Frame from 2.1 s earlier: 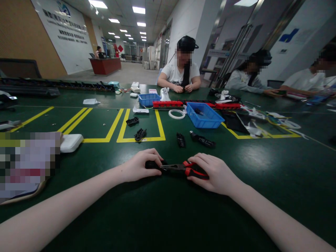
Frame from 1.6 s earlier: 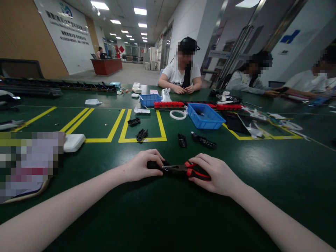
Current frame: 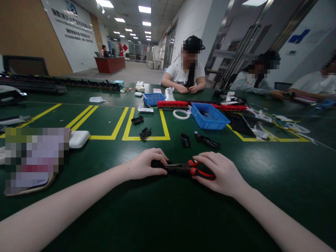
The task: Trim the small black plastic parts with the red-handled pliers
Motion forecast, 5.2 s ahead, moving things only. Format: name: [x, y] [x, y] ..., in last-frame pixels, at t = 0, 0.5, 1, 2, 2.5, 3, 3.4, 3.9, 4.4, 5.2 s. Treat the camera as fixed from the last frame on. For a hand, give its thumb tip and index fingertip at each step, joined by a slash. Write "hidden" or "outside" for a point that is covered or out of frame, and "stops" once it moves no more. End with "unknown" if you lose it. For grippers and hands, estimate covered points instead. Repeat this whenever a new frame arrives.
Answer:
red-handled needle-nose pliers: [191, 168] [192, 167] [192, 168] [198, 169] [198, 167] [199, 164] [199, 164] [200, 160] [195, 165] [195, 168]
small black plastic part: [161, 165] [162, 166] [161, 167] [163, 168] [164, 168] [164, 162] [163, 158] [168, 175] [164, 181] [164, 181]
left hand: [167, 173]/[167, 170] [166, 174]/[167, 170] [167, 174]/[167, 170] [163, 174]/[168, 170] [165, 172]/[167, 170] [165, 163]/[167, 164] [164, 158]/[165, 161] [166, 174]/[168, 172] [156, 157]/[158, 155] [163, 159]/[165, 163]
right hand: [196, 174]/[193, 159] [198, 172]/[194, 157] [196, 173]/[194, 158] [202, 174]/[199, 157] [202, 172]/[200, 156] [203, 169]/[202, 154] [203, 169]/[201, 154] [204, 166]/[202, 151] [200, 170]/[198, 155] [198, 173]/[196, 154]

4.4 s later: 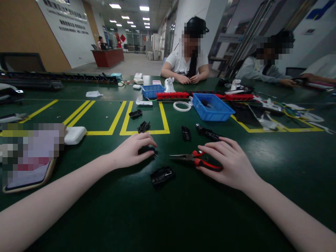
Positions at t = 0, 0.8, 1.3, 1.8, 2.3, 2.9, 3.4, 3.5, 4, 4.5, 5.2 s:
red-handled needle-nose pliers: [196, 159] [195, 162] [196, 161] [196, 162] [195, 166] [193, 165] [191, 166] [191, 166] [191, 166] [193, 165] [194, 164]
small black plastic part: [162, 176] [162, 176] [162, 176] [162, 176] [161, 171] [158, 166] [158, 165] [158, 165] [159, 165] [159, 164] [160, 162]
left hand: [154, 152]/[156, 149] [161, 154]/[163, 158] [162, 157]/[162, 160] [160, 152]/[164, 152] [164, 181]/[170, 161] [163, 173]/[169, 160] [162, 173]/[169, 160] [162, 174]/[167, 161] [162, 172]/[162, 168] [162, 171]/[163, 166] [161, 167]/[166, 164]
right hand: [201, 164]/[198, 148] [199, 168]/[196, 147] [198, 167]/[197, 151] [198, 169]/[195, 154] [197, 174]/[193, 159] [196, 172]/[192, 158] [195, 173]/[190, 159] [195, 173]/[190, 160] [194, 173]/[190, 159] [197, 172]/[192, 159] [198, 171]/[193, 157]

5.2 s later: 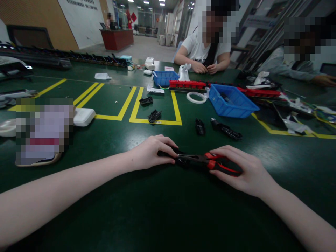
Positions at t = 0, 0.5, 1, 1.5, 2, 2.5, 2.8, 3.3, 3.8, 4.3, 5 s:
red-handled needle-nose pliers: [210, 161] [208, 161] [208, 161] [206, 160] [207, 158] [206, 158] [207, 158] [206, 159] [203, 161] [205, 160] [206, 160]
small black plastic part: [173, 155] [174, 155] [174, 155] [173, 154] [174, 153] [174, 154] [174, 154] [174, 153] [174, 152] [175, 153] [180, 154]
right hand: [213, 169]/[210, 154] [212, 169]/[209, 154] [212, 169]/[210, 154] [210, 167]/[210, 151] [210, 164]/[212, 147] [209, 165]/[210, 149] [209, 166]/[209, 150] [209, 166]/[208, 150] [206, 169]/[207, 153] [208, 168]/[209, 154] [208, 168]/[210, 153]

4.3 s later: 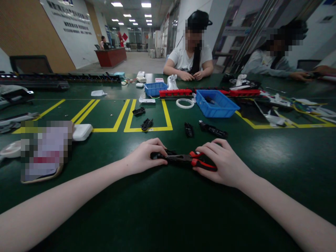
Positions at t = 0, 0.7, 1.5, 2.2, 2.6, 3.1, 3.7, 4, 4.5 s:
left hand: [166, 162]/[166, 159] [164, 159]/[170, 155] [163, 157]/[172, 151] [163, 157]/[173, 150] [162, 157]/[174, 150] [162, 156]/[174, 148] [163, 156]/[170, 149] [162, 156]/[169, 153] [163, 156]/[167, 154]

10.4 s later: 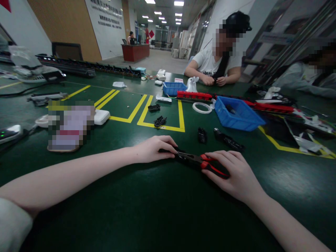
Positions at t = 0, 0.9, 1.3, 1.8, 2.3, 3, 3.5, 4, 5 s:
red-handled needle-nose pliers: [203, 162] [202, 163] [204, 163] [203, 163] [202, 162] [214, 154] [216, 164] [204, 155] [193, 156]
small black plastic part: [175, 154] [175, 154] [176, 154] [174, 154] [175, 153] [176, 156] [179, 156] [177, 158] [176, 162]
left hand: [173, 157]/[177, 156] [172, 156]/[176, 156] [172, 157]/[176, 156] [172, 158]/[176, 156] [172, 156]/[176, 155] [173, 159]/[177, 157] [174, 162]/[179, 159] [174, 162]/[177, 159] [174, 165]/[175, 162]
right hand: [205, 169]/[205, 155] [204, 170]/[202, 157] [207, 171]/[205, 157] [206, 171]/[205, 156] [202, 170]/[201, 157] [214, 162]/[215, 141] [218, 166]/[209, 156] [195, 157]/[204, 155] [191, 145]/[193, 152]

